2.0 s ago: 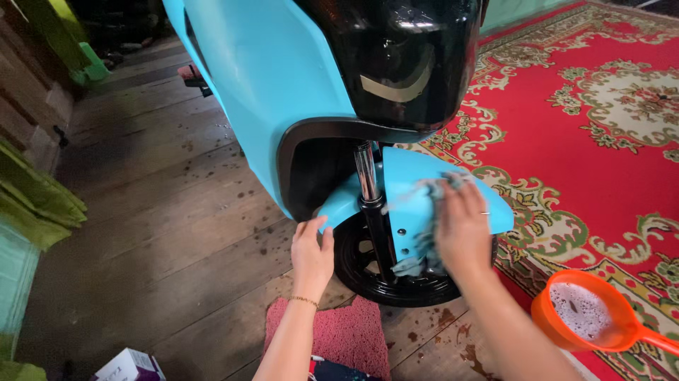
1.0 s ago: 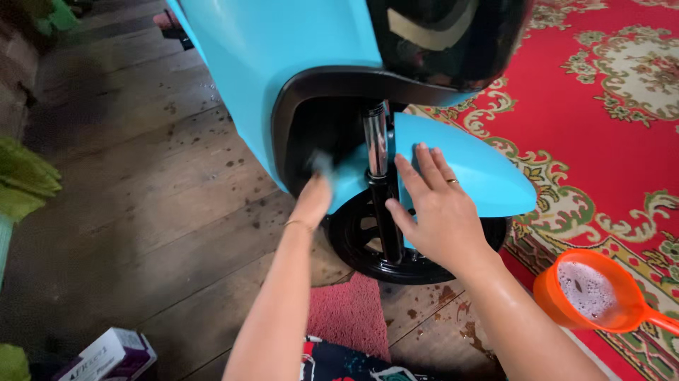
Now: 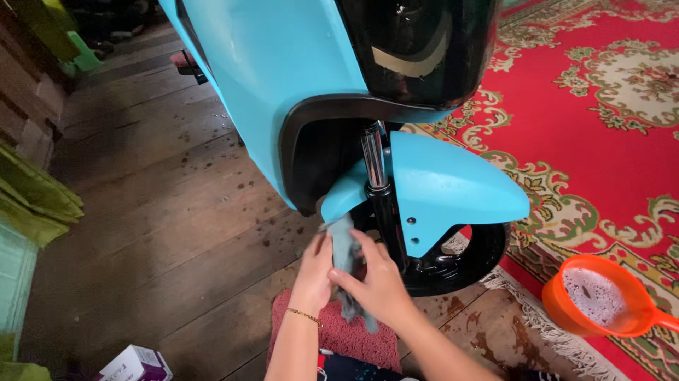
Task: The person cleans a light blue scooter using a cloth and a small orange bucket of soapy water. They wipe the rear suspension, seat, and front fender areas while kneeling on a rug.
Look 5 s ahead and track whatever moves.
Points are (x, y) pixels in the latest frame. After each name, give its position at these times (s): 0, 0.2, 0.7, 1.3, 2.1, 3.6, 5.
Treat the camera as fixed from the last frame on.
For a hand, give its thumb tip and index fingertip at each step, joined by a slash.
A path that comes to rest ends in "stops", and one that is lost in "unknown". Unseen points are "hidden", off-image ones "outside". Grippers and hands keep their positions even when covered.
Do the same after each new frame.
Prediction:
gray-blue cleaning cloth: (344, 259) (358, 259) (332, 245) (338, 238) (380, 242) (478, 265) (578, 277)
left hand: (327, 237)/(339, 234) (339, 228)/(350, 230) (336, 191)/(338, 180) (344, 192)/(339, 177) (357, 210)/(350, 193) (411, 221)/(360, 200) (558, 296)/(544, 269)
right hand: (340, 269)/(357, 236) (361, 249)/(365, 236) (332, 212)/(335, 192) (334, 236)/(333, 230) (390, 279)/(381, 261) (464, 267)/(470, 257) (576, 319)/(553, 295)

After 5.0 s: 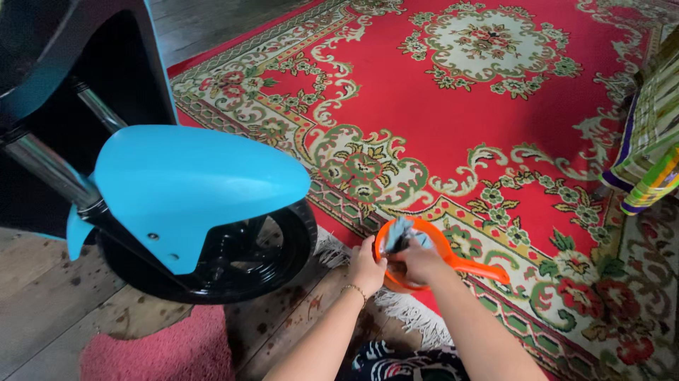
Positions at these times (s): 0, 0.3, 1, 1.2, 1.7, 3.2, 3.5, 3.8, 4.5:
gray-blue cleaning cloth: (402, 237) (400, 251) (414, 232) (401, 250) (393, 260) (414, 227) (409, 241) (405, 254) (395, 247)
left hand: (384, 260)/(373, 236) (383, 259)/(377, 238) (371, 250)/(369, 235) (375, 249)/(370, 234) (373, 251)/(373, 238) (431, 237)/(422, 226) (419, 232)/(410, 229) (412, 225)/(402, 227) (387, 226)/(380, 219)
right hand: (402, 277)/(385, 258) (399, 276)/(391, 266) (424, 223)/(416, 207) (407, 245)/(400, 231) (398, 272)/(386, 254) (415, 222)/(399, 227) (408, 224)/(392, 229) (409, 222)/(396, 241) (410, 228)/(396, 234)

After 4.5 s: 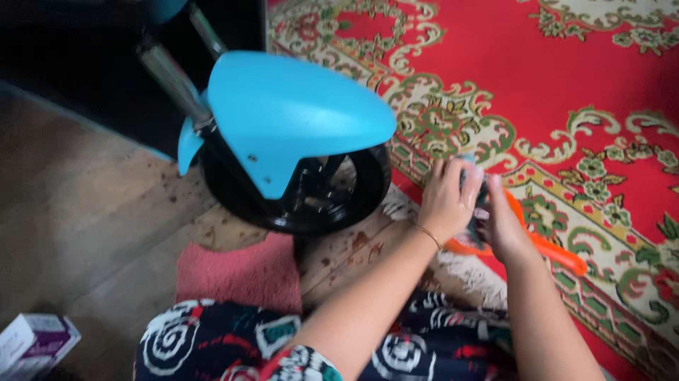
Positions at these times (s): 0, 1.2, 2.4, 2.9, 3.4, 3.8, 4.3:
gray-blue cleaning cloth: (475, 201) (336, 180) (334, 167) (323, 160) (361, 157) (392, 155) hidden
left hand: (476, 175)/(467, 168) (241, 176)/(239, 163) (323, 175)/(324, 167) (296, 184)/(290, 163) (323, 151)/(318, 112) (331, 135)/(331, 96) (328, 131)/(328, 94)
right hand: (493, 185)/(474, 191) (345, 199)/(328, 178) (352, 182)/(349, 175) (364, 141)/(344, 119) (358, 131)/(328, 102) (428, 156)/(391, 124) (349, 131)/(299, 115)

